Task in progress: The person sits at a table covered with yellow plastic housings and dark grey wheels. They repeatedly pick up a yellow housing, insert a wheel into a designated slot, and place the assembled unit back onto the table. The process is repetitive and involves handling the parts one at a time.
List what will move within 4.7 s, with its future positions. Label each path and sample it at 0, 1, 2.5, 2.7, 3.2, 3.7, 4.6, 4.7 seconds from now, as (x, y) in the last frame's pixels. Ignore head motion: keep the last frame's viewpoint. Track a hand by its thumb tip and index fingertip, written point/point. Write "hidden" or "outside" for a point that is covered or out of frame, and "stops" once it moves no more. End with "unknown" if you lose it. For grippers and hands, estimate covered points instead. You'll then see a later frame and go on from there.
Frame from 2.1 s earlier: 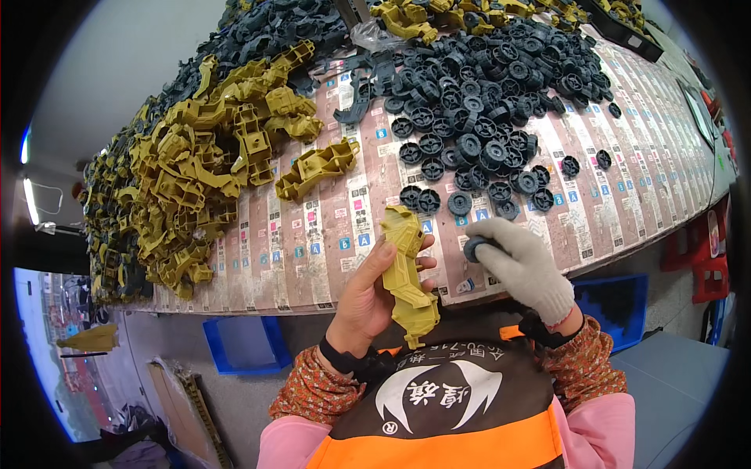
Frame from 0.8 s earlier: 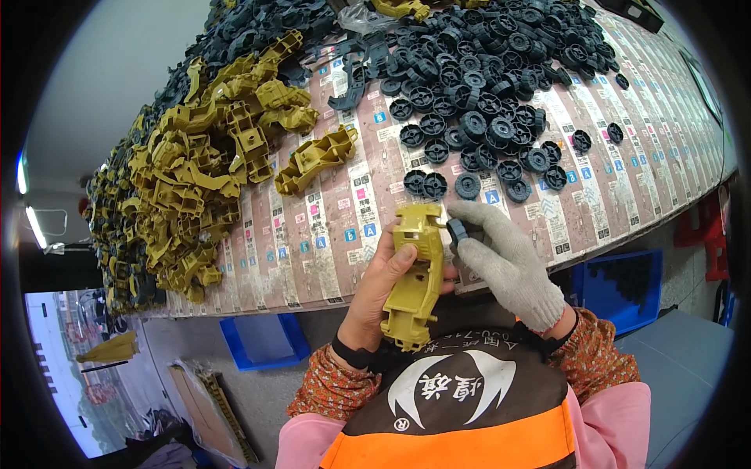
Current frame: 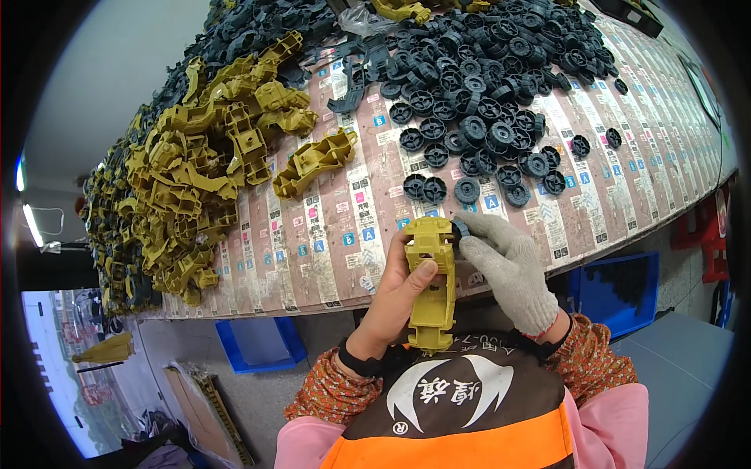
yellow plastic housing: (431, 281) (389, 273) (371, 262) (384, 235) (387, 254) (421, 298) (413, 261) (416, 266)
dark grey wheel: (459, 231) (396, 217) hidden hidden hidden hidden hidden hidden
dark grey wheel: (467, 190) (465, 190) (420, 268) hidden hidden hidden hidden hidden
left hand: (432, 261)/(422, 228) (390, 246)/(389, 226) (371, 242)/(344, 221) (394, 224)/(342, 191) (412, 263)/(349, 215) (443, 271)/(408, 198) (394, 242)/(412, 227) (394, 239)/(421, 232)
right hand: (470, 243)/(464, 210) (481, 184)/(477, 171) (429, 281)/(418, 257) (435, 282)/(420, 245) (422, 289)/(413, 275) (445, 271)/(410, 234) (564, 183)/(568, 170) (559, 185)/(565, 173)

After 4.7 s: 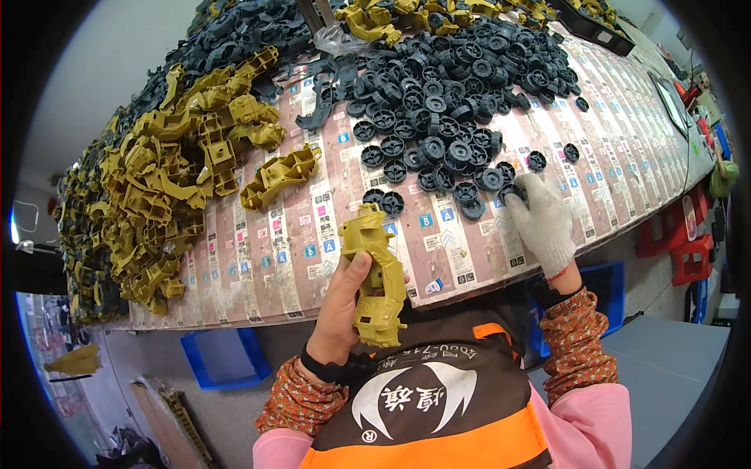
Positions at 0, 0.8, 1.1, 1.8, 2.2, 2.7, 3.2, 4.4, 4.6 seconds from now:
yellow plastic housing: (375, 276) (399, 292) (399, 291) (416, 294) (380, 278) (364, 269) (355, 263) outside outside
dark grey wheel: (515, 195) (429, 248) (421, 251) (400, 242) (389, 237) (364, 222) (349, 216) hidden hidden
dark grey wheel: (473, 209) (473, 209) (473, 209) (473, 209) (469, 205) (415, 288) (410, 285) hidden hidden
left hand: (355, 249)/(380, 243) (413, 284)/(377, 237) (418, 285)/(376, 237) (434, 294)/(405, 237) (379, 252)/(368, 233) (348, 239)/(359, 228) (354, 243)/(319, 217) (284, 244)/(276, 223) (276, 232)/(271, 214)
right hand: (515, 198)/(521, 187) (428, 260)/(424, 242) (430, 270)/(426, 240) (462, 251)/(466, 239) (470, 210)/(477, 191) (427, 301)/(410, 271) (424, 301)/(417, 269) outside (376, 67)/(373, 66)

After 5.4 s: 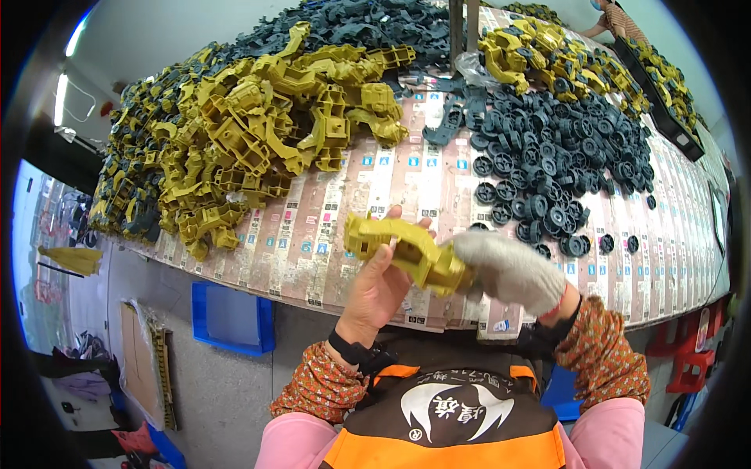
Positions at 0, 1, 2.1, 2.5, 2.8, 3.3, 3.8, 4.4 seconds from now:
yellow plastic housing: (408, 252) (433, 311) (437, 317) (407, 292) (411, 282) (420, 282) (442, 294) (490, 289)
dark grey wheel: hidden (487, 268) (472, 287) (416, 245) (414, 232) (429, 233) (457, 250) hidden
dark grey wheel: (479, 231) (479, 231) (479, 231) (476, 239) (465, 294) (465, 306) hidden hidden
left hand: (383, 242)/(404, 220) (439, 285)/(440, 267) (452, 311)/(440, 271) (407, 264)/(410, 252) (407, 254)/(407, 244) (427, 260)/(409, 237) (469, 302)/(427, 249) (430, 276)/(447, 243)
right hand: (458, 249)/(441, 258) (486, 275)/(487, 258) (478, 293)/(474, 276) (486, 237)/(486, 225) (469, 297)/(471, 280) (470, 318)/(468, 289) (471, 341)/(468, 305) (528, 303)/(526, 283)

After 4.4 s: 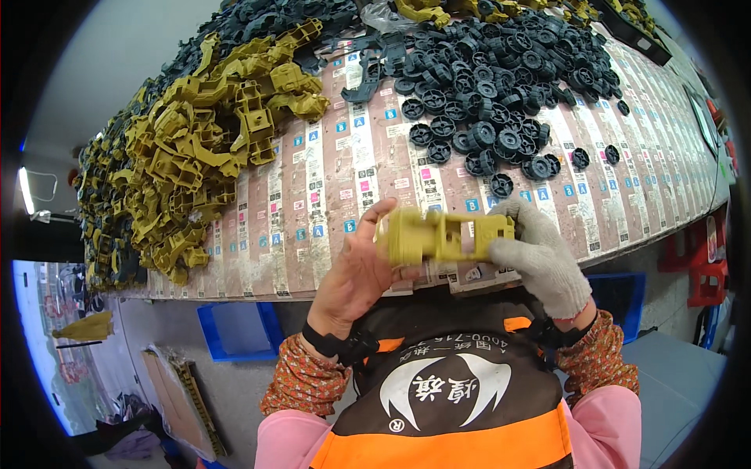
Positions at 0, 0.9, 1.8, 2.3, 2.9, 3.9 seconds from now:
yellow plastic housing: (446, 237) (420, 265) (455, 268) (410, 250) (400, 237) (411, 176)
dark grey wheel: (501, 185) (465, 217) (486, 245) (425, 206) (402, 188) (370, 157)
dark grey wheel: (537, 168) (537, 168) (537, 168) (531, 167) (450, 266) (423, 241)
left hand: (363, 239)/(388, 200) (413, 237)/(413, 213) (473, 284)/(447, 220) (402, 218)/(405, 201) (376, 209)/(392, 199) (401, 198)/(362, 159)
right hand: (492, 244)/(489, 222) (470, 227)/(471, 211) (485, 264)/(478, 238) (543, 172)/(540, 152) (459, 279)/(445, 252) (431, 238)/(439, 208)

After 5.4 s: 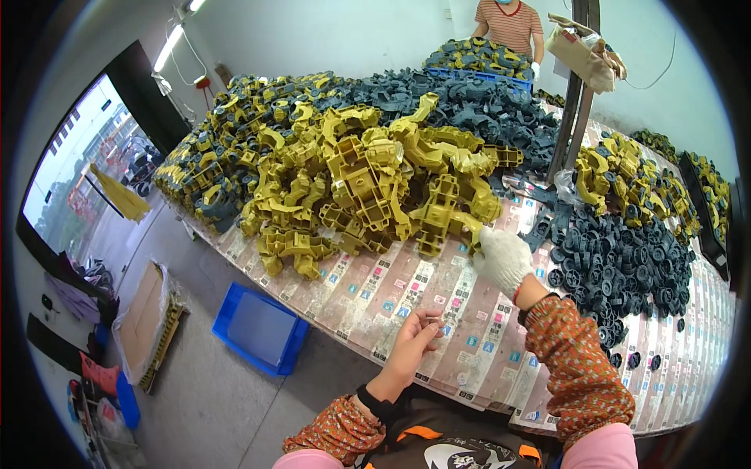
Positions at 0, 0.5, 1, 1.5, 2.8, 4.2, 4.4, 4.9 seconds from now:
yellow plastic housing: (472, 230) (486, 346) (494, 370) (505, 386) (526, 398) (530, 375) (529, 373) (532, 379)
dark grey wheel: (634, 360) (634, 360) (634, 360) (634, 360) (544, 384) (537, 332) (537, 332) (541, 338)
dark grey wheel: hidden hidden hidden (608, 369) (608, 369) (545, 394) (540, 397) hidden
left hand: (435, 325)/(437, 313) (482, 325)/(488, 311) (502, 345)/(500, 332) (513, 368)/(510, 346) (529, 393)/(526, 352) (534, 357)/(529, 344) (533, 359)/(527, 340) (535, 384)/(520, 338)
right hand: (481, 253)/(488, 245) (503, 386)/(501, 371) (592, 340)/(610, 316) (644, 358)/(649, 351) (548, 392)/(553, 372) (543, 403)/(550, 384) (539, 405)/(546, 382) (524, 431)/(542, 385)

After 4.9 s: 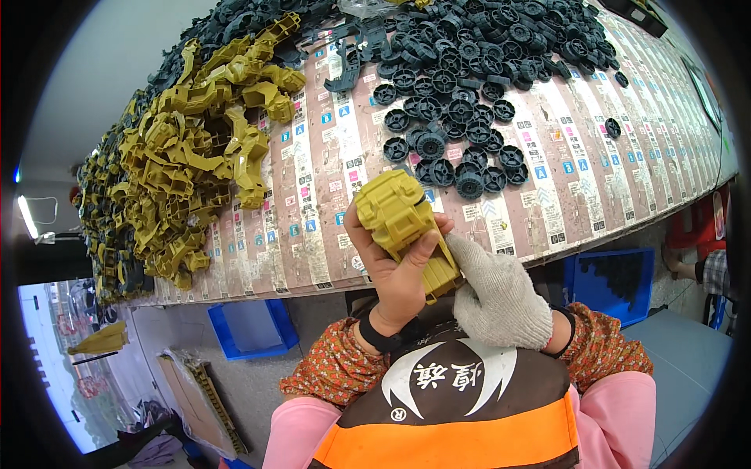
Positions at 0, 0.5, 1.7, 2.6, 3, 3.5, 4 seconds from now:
yellow plastic housing: (408, 232) (439, 260) (409, 245) (441, 250) (456, 259) (402, 235) (394, 227)
dark grey wheel: (516, 172) (516, 172) (501, 166) (471, 229) (488, 240) (406, 186) (390, 176)
dark grey wheel: (510, 156) (510, 156) (510, 156) (510, 156) (510, 156) (529, 171) (456, 250)
left hand: (432, 231)/(373, 189) (457, 256)/(440, 189) (400, 212)/(408, 202) (463, 259)/(424, 192) (474, 270)/(449, 205) (393, 202)/(394, 186) (378, 195)/(383, 186)
right hand: (467, 289)/(450, 223) (478, 238)/(457, 184) (503, 174)/(502, 161) (470, 246)/(464, 207) (494, 254)/(483, 227) (530, 166)/(534, 151) (458, 264)/(449, 236)

